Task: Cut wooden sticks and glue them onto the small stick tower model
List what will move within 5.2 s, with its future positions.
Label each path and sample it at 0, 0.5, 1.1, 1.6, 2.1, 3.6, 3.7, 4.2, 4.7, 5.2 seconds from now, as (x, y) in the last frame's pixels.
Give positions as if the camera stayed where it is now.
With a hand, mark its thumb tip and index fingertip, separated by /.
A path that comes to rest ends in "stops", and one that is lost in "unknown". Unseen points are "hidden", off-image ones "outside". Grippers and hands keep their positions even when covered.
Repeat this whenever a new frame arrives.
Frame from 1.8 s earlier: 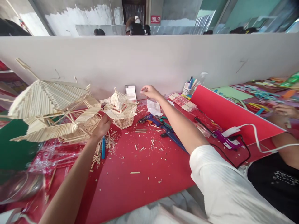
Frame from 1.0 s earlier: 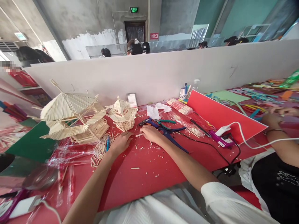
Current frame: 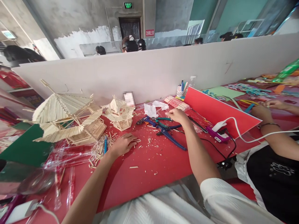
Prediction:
short wooden stick piece: (137, 140) (137, 142) (133, 133) stops
short wooden stick piece: (136, 142) (137, 143) (132, 135) stops
short wooden stick piece: hidden hidden hidden (141, 129) (135, 135) stops
left hand: (135, 142)/(138, 140) (135, 143)/(136, 145) (132, 137)/(132, 137) (134, 136)/(132, 137) (134, 137)/(133, 134) (135, 140)/(135, 134) (136, 140)/(135, 133) (136, 135)/(134, 134) (138, 137)/(134, 135) (137, 138)/(135, 137)
right hand: (166, 114)/(168, 118) (161, 115)/(161, 117) (149, 127)/(149, 127) (139, 130)/(138, 130) (133, 134)/(133, 134) (133, 137)/(133, 137) (133, 137)/(134, 136) (135, 133)/(136, 130) (133, 134)/(135, 130) (132, 133)/(136, 130)

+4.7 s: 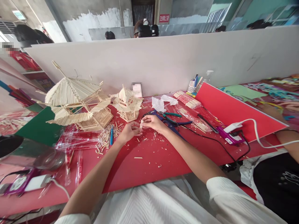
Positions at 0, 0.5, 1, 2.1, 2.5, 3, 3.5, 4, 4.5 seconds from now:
long wooden stick: hidden hidden hidden hidden hidden hidden (190, 105) (166, 110) (154, 113)
long wooden stick: hidden hidden hidden hidden hidden hidden (190, 105) (165, 111) (153, 113)
clear and red plastic stick wrapper: hidden hidden hidden hidden hidden hidden (190, 106) (165, 111) (153, 116)
short wooden stick piece: (142, 126) (141, 126) (153, 124) (143, 127) (144, 131) stops
short wooden stick piece: (143, 125) (142, 125) (143, 125) (140, 127) (142, 131) stops
left hand: (144, 129)/(140, 127) (144, 130)/(141, 129) (144, 130)/(140, 129) (137, 129)/(136, 131) (137, 131)/(137, 133) (137, 131)/(138, 132) (137, 131)/(139, 132) (136, 129)/(137, 130) (136, 127)/(137, 128)
right hand: (140, 125)/(142, 122) (139, 124)/(143, 122) (138, 124)/(142, 122) (184, 112)/(184, 107) (185, 113)/(187, 111) (184, 112)/(186, 109) (190, 99)/(188, 100) (176, 96)/(171, 96) (150, 114)/(151, 117)

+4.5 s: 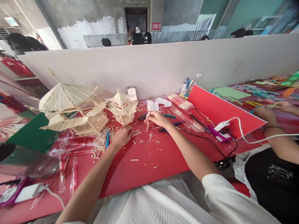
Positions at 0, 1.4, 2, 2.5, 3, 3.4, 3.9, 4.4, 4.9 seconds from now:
long wooden stick: (149, 116) (143, 129) (146, 123) (152, 120) (155, 118) (157, 117) (150, 123) (149, 124) (149, 125)
long wooden stick: (148, 116) (143, 129) (146, 123) (152, 122) (154, 119) (155, 118) (149, 124) (149, 125) (148, 127)
clear and red plastic stick wrapper: (148, 118) (137, 127) (139, 125) (132, 123) (138, 122) (141, 121) (131, 120) (124, 118) (139, 131)
left hand: (132, 130)/(133, 131) (132, 123)/(136, 123) (138, 137)/(140, 122) (119, 117)/(121, 117) (125, 131)/(138, 129) (144, 141)/(148, 129) (133, 130)/(136, 125) (134, 132)/(135, 122) (135, 134)/(139, 125)
right hand: (145, 117)/(146, 120) (136, 136)/(140, 141) (138, 126)/(145, 132) (144, 123)/(146, 128) (145, 116)/(146, 123) (147, 114)/(147, 121) (141, 126)/(143, 131) (142, 128)/(145, 132) (142, 131)/(144, 135)

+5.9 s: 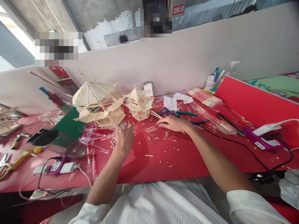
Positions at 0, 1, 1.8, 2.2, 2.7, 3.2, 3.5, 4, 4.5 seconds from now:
long wooden stick: (167, 122) (166, 123) (166, 123) (161, 126) (148, 143) (152, 128) (158, 128) (158, 125) (162, 128)
long wooden stick: (166, 123) (167, 125) (166, 125) (161, 128) (148, 144) (152, 129) (158, 129) (160, 127) (162, 129)
clear and red plastic stick wrapper: (122, 128) (99, 154) hidden hidden (99, 173) hidden hidden hidden hidden
left hand: (127, 132)/(129, 129) (96, 159)/(93, 153) unknown
right hand: (159, 125)/(156, 126) (159, 127)/(156, 129) (159, 128)/(155, 128) (155, 132)/(153, 134) (139, 148)/(134, 151) (148, 132)/(149, 135) (155, 131)/(153, 132) (154, 125)/(151, 125) (154, 126)/(156, 127)

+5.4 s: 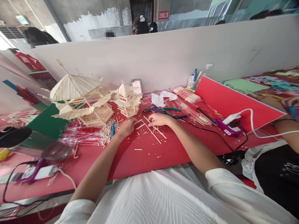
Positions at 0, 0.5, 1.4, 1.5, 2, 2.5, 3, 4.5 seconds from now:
long wooden stick: (155, 127) (158, 126) (150, 112) (149, 110) (147, 109) (146, 109) (147, 106) (142, 106)
left hand: (135, 123)/(137, 123) (139, 122)/(142, 118) (139, 121)/(140, 122) (140, 120)/(141, 122) (140, 121)/(140, 120) (140, 121)/(140, 120) (142, 122)/(143, 121) (142, 121)/(140, 123)
right hand: (147, 128)/(149, 125) (145, 127)/(145, 125) (140, 120)/(139, 119) (139, 118)/(140, 119) (140, 117)/(140, 118) (140, 116)/(140, 118) (140, 116)/(142, 118) (160, 110)/(160, 106)

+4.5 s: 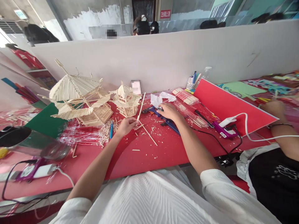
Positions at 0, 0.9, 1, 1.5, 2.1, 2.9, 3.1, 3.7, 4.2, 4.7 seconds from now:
blue-handled cutters: (171, 124) (172, 126) (173, 125) (173, 103) (157, 108) (154, 107) (154, 106) (153, 112) (153, 106) (156, 104)
long wooden stick: (141, 107) (141, 107) (141, 107) (141, 106) (140, 106) (140, 106) (140, 105) (137, 104) (145, 107) (156, 117)
short wooden stick piece: (138, 118) (138, 119) (137, 119) (138, 118) (138, 117) (137, 117) (137, 116) (136, 116) (143, 121) (149, 127)
left hand: (140, 122)/(138, 124) (140, 122)/(138, 123) (140, 122)/(137, 123) (140, 122)/(138, 124) (140, 122)/(137, 122) (140, 121)/(138, 122) (140, 122)/(138, 122) (139, 120)/(137, 121) (145, 125)/(144, 127) (149, 132)/(148, 134)
right hand: (158, 111)/(159, 107) (166, 126)/(165, 119) (165, 123)/(166, 117) (172, 90)/(167, 96) (156, 98)/(153, 109) (155, 101)/(152, 111) (155, 100)/(152, 111) (154, 107)/(154, 115) (160, 99)/(149, 107) (164, 99)/(151, 103)

